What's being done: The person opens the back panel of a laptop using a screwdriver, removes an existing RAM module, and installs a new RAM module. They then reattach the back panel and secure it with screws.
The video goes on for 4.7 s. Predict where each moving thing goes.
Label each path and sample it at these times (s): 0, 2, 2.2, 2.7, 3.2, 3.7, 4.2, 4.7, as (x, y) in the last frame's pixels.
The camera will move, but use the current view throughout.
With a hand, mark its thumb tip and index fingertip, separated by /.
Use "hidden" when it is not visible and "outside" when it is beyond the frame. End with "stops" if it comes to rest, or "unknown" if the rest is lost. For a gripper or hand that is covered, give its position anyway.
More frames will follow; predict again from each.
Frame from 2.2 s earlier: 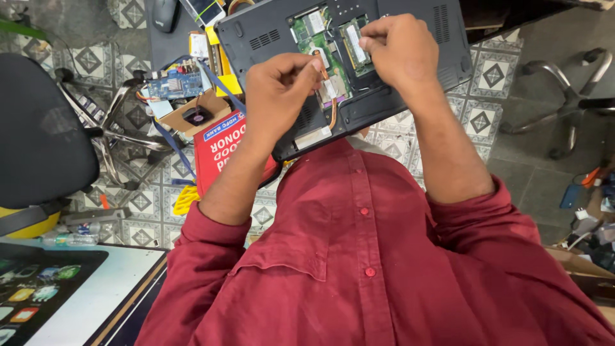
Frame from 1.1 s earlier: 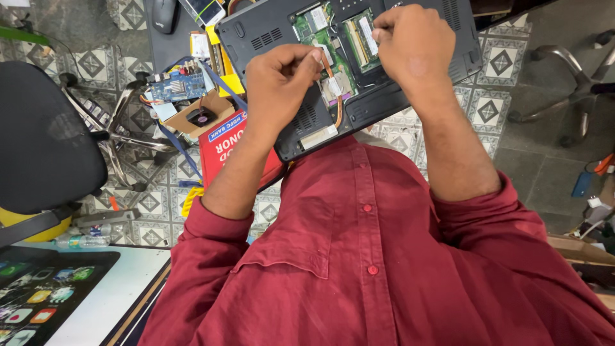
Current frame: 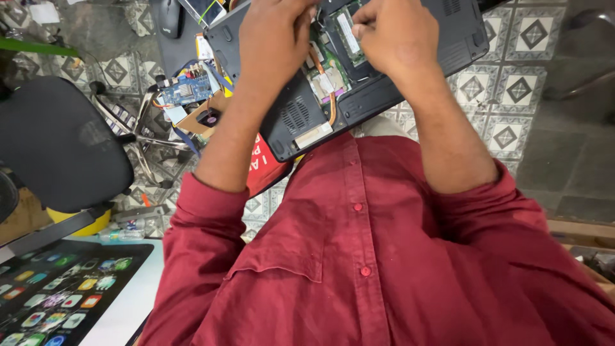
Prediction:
dark gray laptop: (346, 43) (346, 43) (346, 43) (345, 43) (344, 41) (345, 38) (341, 36) (341, 29)
left hand: (308, 12)/outside (289, 1)/(267, 4) (229, 24)/(207, 16) (208, 52)/(207, 27) (216, 49)/(205, 22) (221, 44)/(211, 20) (215, 42)/(200, 26) (362, 107)/(343, 84)
right hand: (354, 29)/(357, 22) (350, 38)/(354, 34) (349, 38)/(354, 36) (354, 44)/(365, 41) (353, 43)/(367, 33) (355, 40)/(376, 24) (392, 17)/outside (461, 32)/outside

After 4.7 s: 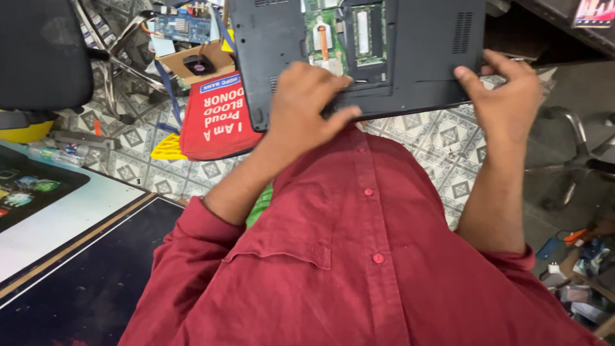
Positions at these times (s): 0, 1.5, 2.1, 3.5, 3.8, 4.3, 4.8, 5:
dark gray laptop: (357, 29) (356, 29) (357, 30) (350, 32) (343, 39) (344, 47) stops
blue screwdriver: hidden (412, 67) (421, 67) (391, 20) (388, 93) (380, 117) (357, 116) (348, 117)
left hand: (351, 107)/(342, 78) (301, 132)/(303, 109) (305, 130)/(310, 107) (309, 129)/(320, 111) (311, 125)/(322, 106) (325, 116)/(328, 91) stops
right hand: (460, 76)/(488, 51) (372, 89)/(387, 58) (379, 90)/(397, 55) (365, 54)/(362, 17) (389, 88)/(397, 58) (386, 117)/(406, 111) (359, 115)/(366, 112) (339, 116)/(343, 118)

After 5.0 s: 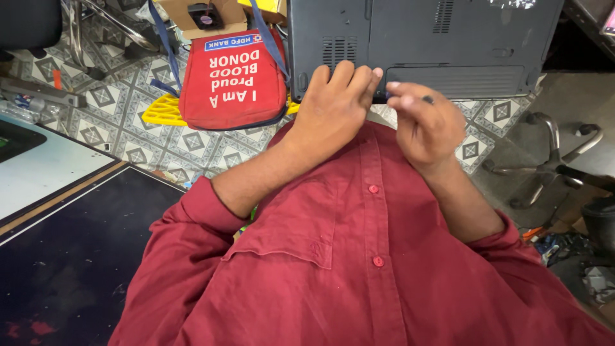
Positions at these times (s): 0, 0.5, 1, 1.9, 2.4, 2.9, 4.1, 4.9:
dark gray laptop: (425, 14) (425, 14) (425, 14) outside stops
dark gray laptop back panel: (413, 18) (413, 18) (413, 18) (413, 18) (395, 3) outside (409, 7) (367, 13)
blue screwdriver: (406, 96) (398, 93) (404, 95) (504, 87) hidden hidden hidden hidden
left hand: (367, 94)/(377, 62) (375, 97)/(375, 67) (371, 97)/(375, 68) (378, 90)/(388, 69) (424, 29)/outside (424, 39)/outside (371, 13)/outside (317, 21)/(319, 19)
right hand: (391, 94)/(404, 96) (384, 100)/(387, 91) (389, 97)/(392, 88) (472, 81)/(477, 63) (428, 66)/(436, 40) (415, 70)/(435, 41) (417, 51)/outside outside

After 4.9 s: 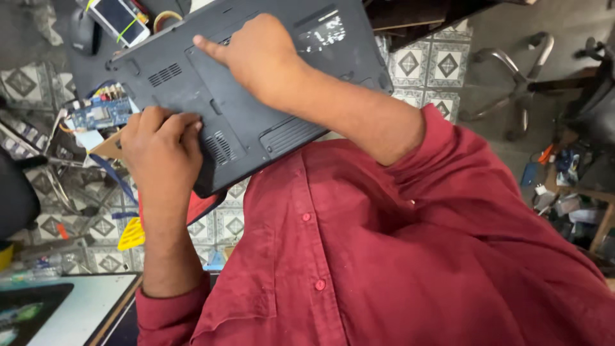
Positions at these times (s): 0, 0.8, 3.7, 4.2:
left hand: (195, 125)/(194, 123) (187, 66)/(180, 66) (228, 58)/(197, 38) (230, 59)/(198, 36)
right hand: (247, 56)/(200, 35) (288, 92)/(208, 34) (219, 2)/(230, 10) outside

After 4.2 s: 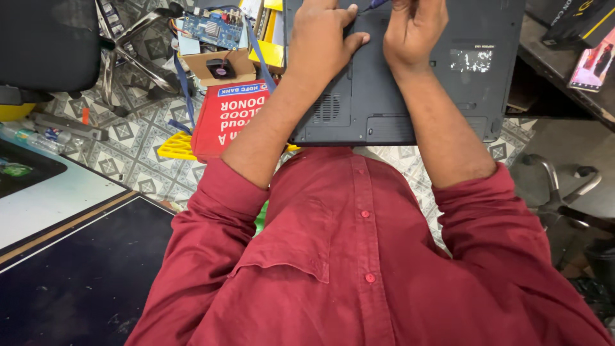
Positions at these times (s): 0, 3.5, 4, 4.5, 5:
left hand: (366, 40)/(354, 6) (373, 38)/(360, 4) (372, 36)/(363, 8) (332, 92)/(330, 77) (335, 84)/(329, 79)

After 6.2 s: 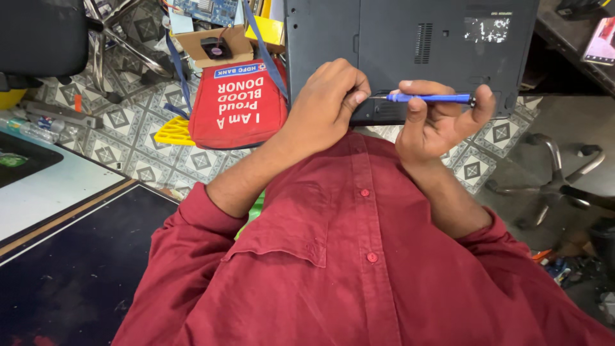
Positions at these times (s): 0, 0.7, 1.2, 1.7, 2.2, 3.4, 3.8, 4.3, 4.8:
blue screwdriver: (425, 98) (412, 103) (394, 100) (387, 100) (383, 95) (380, 92) (384, 88) (378, 98) (385, 135)
left hand: (361, 94)/(361, 90) (361, 100)/(361, 95) (348, 110)/(362, 94) (337, 107)/(348, 70) (317, 107)/(292, 37) (320, 107)/(295, 34) (322, 106)/(295, 30) (339, 100)/(363, 61) (354, 116)/(366, 59)
right hand: (414, 101)/(486, 84) (396, 106)/(443, 100) (381, 101)/(410, 95) (377, 96)/(398, 93) (378, 93)/(391, 85) (382, 89)/(388, 83) (392, 78)/(393, 76) (361, 98)/(382, 97) (366, 128)/(405, 133)

